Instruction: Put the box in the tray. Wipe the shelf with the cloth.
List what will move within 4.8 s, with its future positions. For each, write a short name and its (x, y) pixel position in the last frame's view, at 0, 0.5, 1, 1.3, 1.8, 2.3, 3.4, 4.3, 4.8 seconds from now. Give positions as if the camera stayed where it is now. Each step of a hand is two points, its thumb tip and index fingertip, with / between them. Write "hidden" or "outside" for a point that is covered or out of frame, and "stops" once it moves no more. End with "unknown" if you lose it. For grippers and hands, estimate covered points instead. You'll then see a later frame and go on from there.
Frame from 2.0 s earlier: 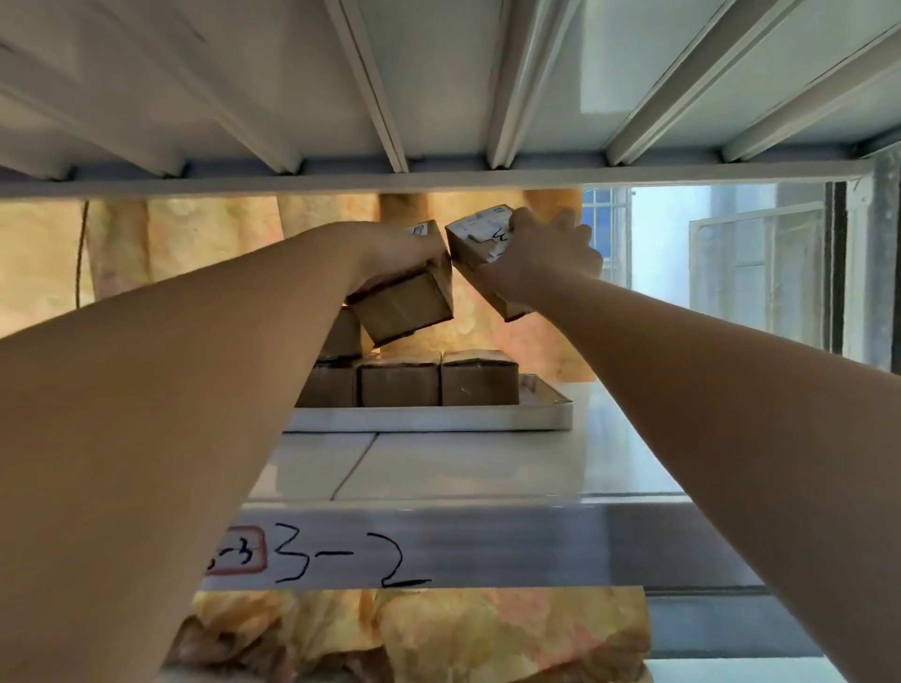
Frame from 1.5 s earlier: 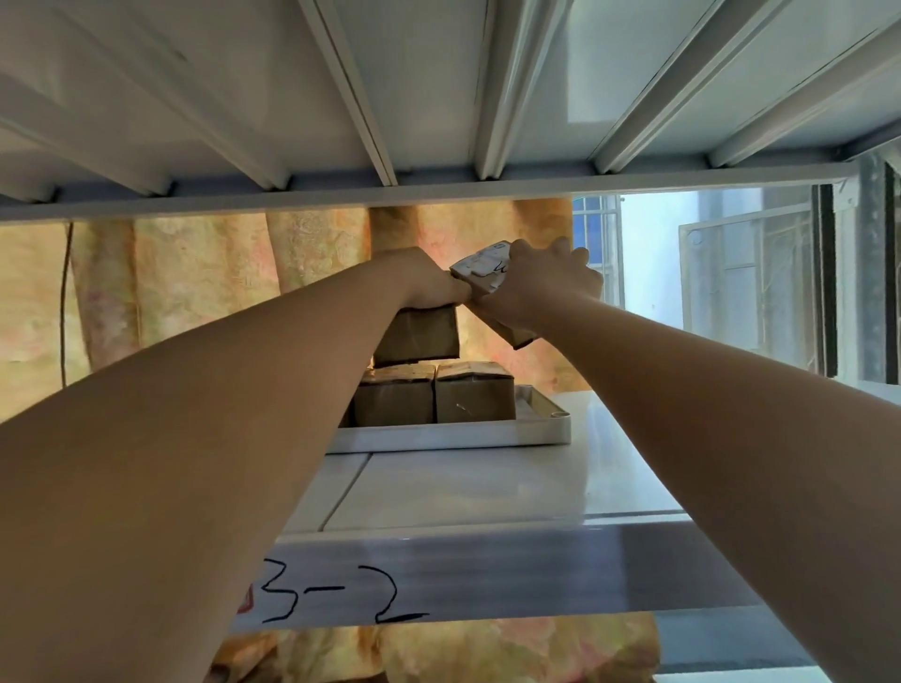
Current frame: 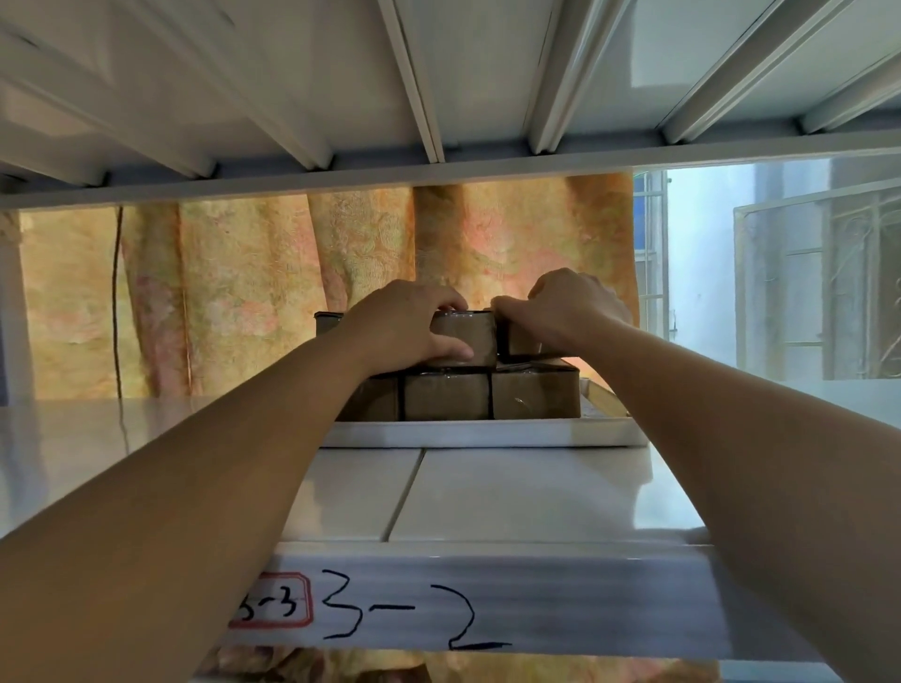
green cleaning cloth: hidden hidden hidden hidden hidden outside outside outside (811, 298)
left hand: (477, 352)/(470, 305) (473, 357)/(466, 314) (462, 304)/(435, 301) (466, 318)/(443, 301) (480, 322)/(472, 289) (504, 302)/(517, 266) (813, 353)/(817, 336) outside/(872, 340) (760, 295)/(702, 260)
right hand: (495, 299)/(532, 316) (486, 294)/(531, 316) (498, 275)/(536, 317) (499, 286)/(530, 314) (494, 291)/(534, 310) (564, 280)/(576, 252) outside (895, 242)/(881, 251) (822, 262)/(776, 271)

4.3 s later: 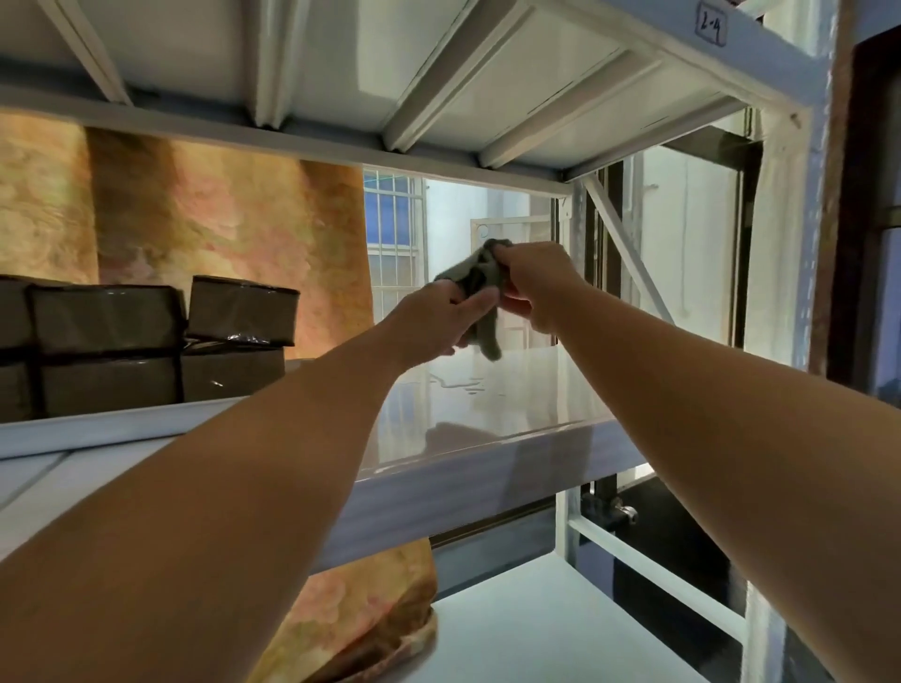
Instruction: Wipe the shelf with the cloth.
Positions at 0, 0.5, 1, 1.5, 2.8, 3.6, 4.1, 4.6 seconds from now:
green cleaning cloth: (479, 293) (423, 285) (405, 301) (425, 294) (500, 311) (489, 314) (468, 386) (438, 400)
left hand: (495, 289)/(482, 318) (422, 284)/(391, 254) (375, 272)/(384, 229) (369, 283)/(367, 271) (412, 258)/(419, 261) (403, 268)/(416, 218) (420, 350)/(424, 357) (386, 330)/(399, 276)
right hand: (494, 252)/(487, 257) (459, 262)/(433, 266) (401, 296)/(397, 313) (437, 268)/(436, 260) (540, 301)/(530, 293) (547, 287)/(533, 266) (512, 320)/(490, 327) (376, 390)/(346, 385)

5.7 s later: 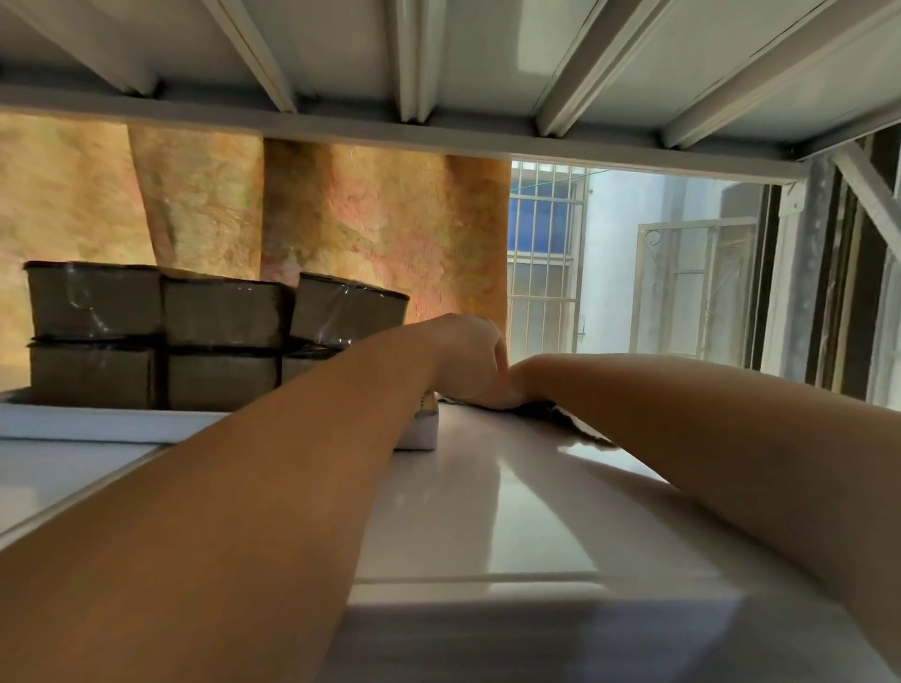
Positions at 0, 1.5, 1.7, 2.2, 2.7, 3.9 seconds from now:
green cleaning cloth: (535, 411) (674, 513) (742, 508) (871, 509) (692, 537) (593, 406)
left hand: (487, 364)/(504, 376) (555, 400)/(566, 403) (553, 374)/(567, 380) (567, 389)/(581, 395) (561, 379)/(579, 377) (517, 397)/(526, 407)
right hand: (459, 385)/(484, 413) (556, 491)/(509, 445) (633, 488)/(572, 446) (755, 482)/(683, 447) (590, 504)/(525, 464) (503, 382)/(521, 386)

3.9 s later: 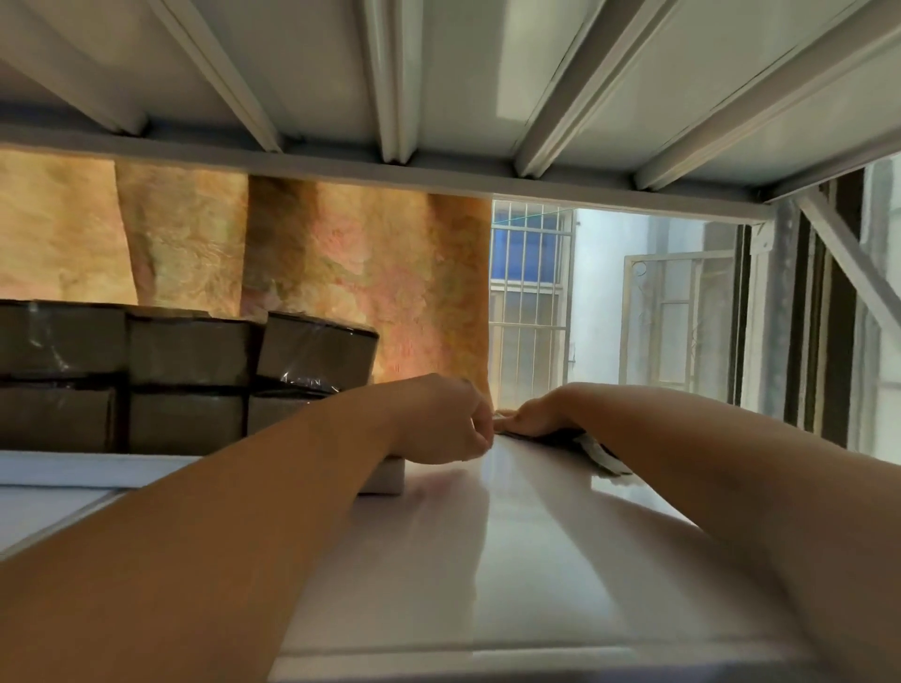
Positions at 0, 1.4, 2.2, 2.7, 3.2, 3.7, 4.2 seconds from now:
green cleaning cloth: (570, 442) (756, 559) (657, 493) (600, 449) (663, 464) (772, 497) (765, 548)
left hand: (488, 436)/(499, 445) outside/(601, 516) outside/(609, 525) outside/(590, 526) outside/(621, 527) (725, 675)/(609, 534) (701, 592)/(651, 513)
right hand: (481, 416)/(501, 420) (645, 540)/(585, 495) (511, 463)/(504, 449) (508, 436)/(526, 440) (581, 442)/(600, 455) (671, 462)/(718, 481) (633, 497)/(640, 475)

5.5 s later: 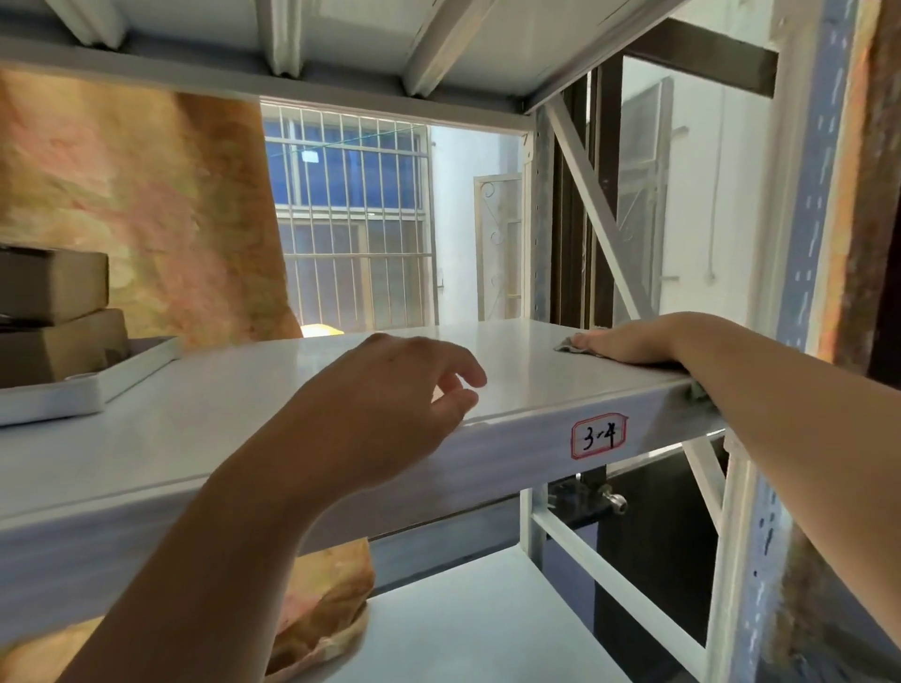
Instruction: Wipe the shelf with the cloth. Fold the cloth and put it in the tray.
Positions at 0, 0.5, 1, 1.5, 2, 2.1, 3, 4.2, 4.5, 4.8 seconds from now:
green cleaning cloth: (626, 355) (588, 358) (455, 383) (392, 374) (539, 356) (581, 354) (391, 439) (312, 379) (299, 376) (299, 376)
left hand: (483, 378)/(497, 375) (362, 398)/(381, 378) (311, 405)/(339, 359) (273, 364)/(284, 335) (304, 419)/(329, 377) (303, 439)/(330, 399) (260, 338)/(276, 352) (228, 355)/(231, 339) (218, 386)/(222, 384) (188, 351)/(219, 364)
right hand: (567, 335)/(590, 346) (528, 340)/(548, 352) (334, 370)/(362, 378) (302, 356)/(329, 376) (517, 366)/(532, 371) (557, 350)/(561, 363) (256, 357)/(267, 386) (403, 310)/(378, 293) (365, 374)/(363, 368) (391, 369)/(372, 376)

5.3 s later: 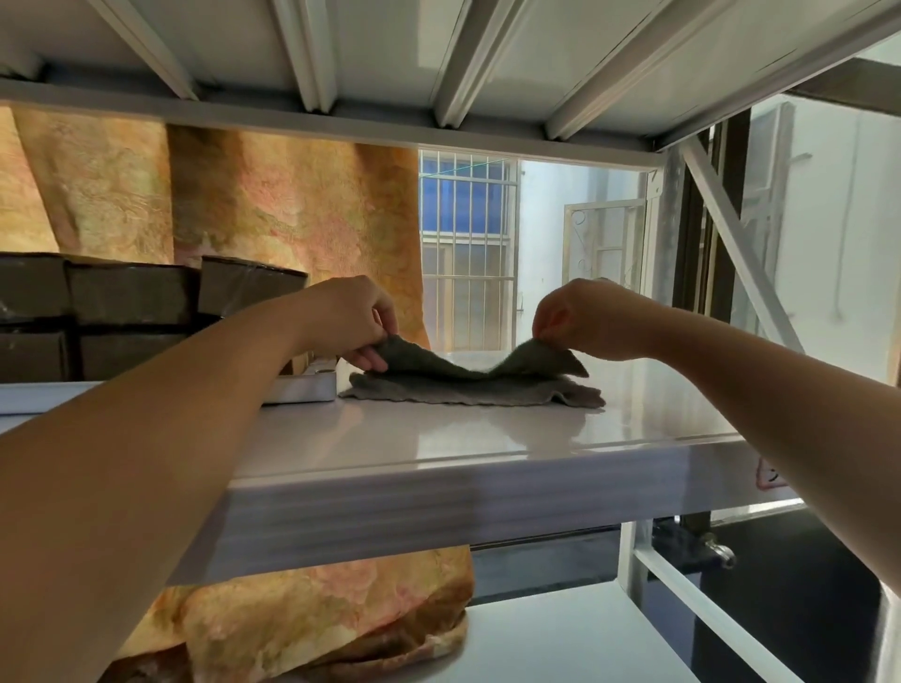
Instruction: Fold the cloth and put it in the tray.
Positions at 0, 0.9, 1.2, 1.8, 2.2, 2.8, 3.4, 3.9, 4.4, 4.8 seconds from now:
green cleaning cloth: (473, 379) (470, 380) (472, 381) (487, 336) (499, 333) (495, 376) (494, 365) (507, 379) stops
left hand: (380, 333)/(398, 340) (377, 398)/(386, 386) (363, 396)/(384, 388) (393, 314)/(408, 283) (383, 311)/(413, 264) (418, 379)/(422, 370) (401, 366)/(403, 369) (418, 373)/(421, 383) (418, 339)/(422, 346) (410, 374)/(408, 384)
right hand: (540, 332)/(529, 337) (568, 398)/(550, 391) (585, 402)/(563, 402) (583, 304)/(574, 294) (592, 296)/(585, 298) (594, 362)/(582, 365) (587, 355)/(585, 363) (591, 386)/(577, 383) (594, 348)/(584, 356) (596, 357)/(591, 366)

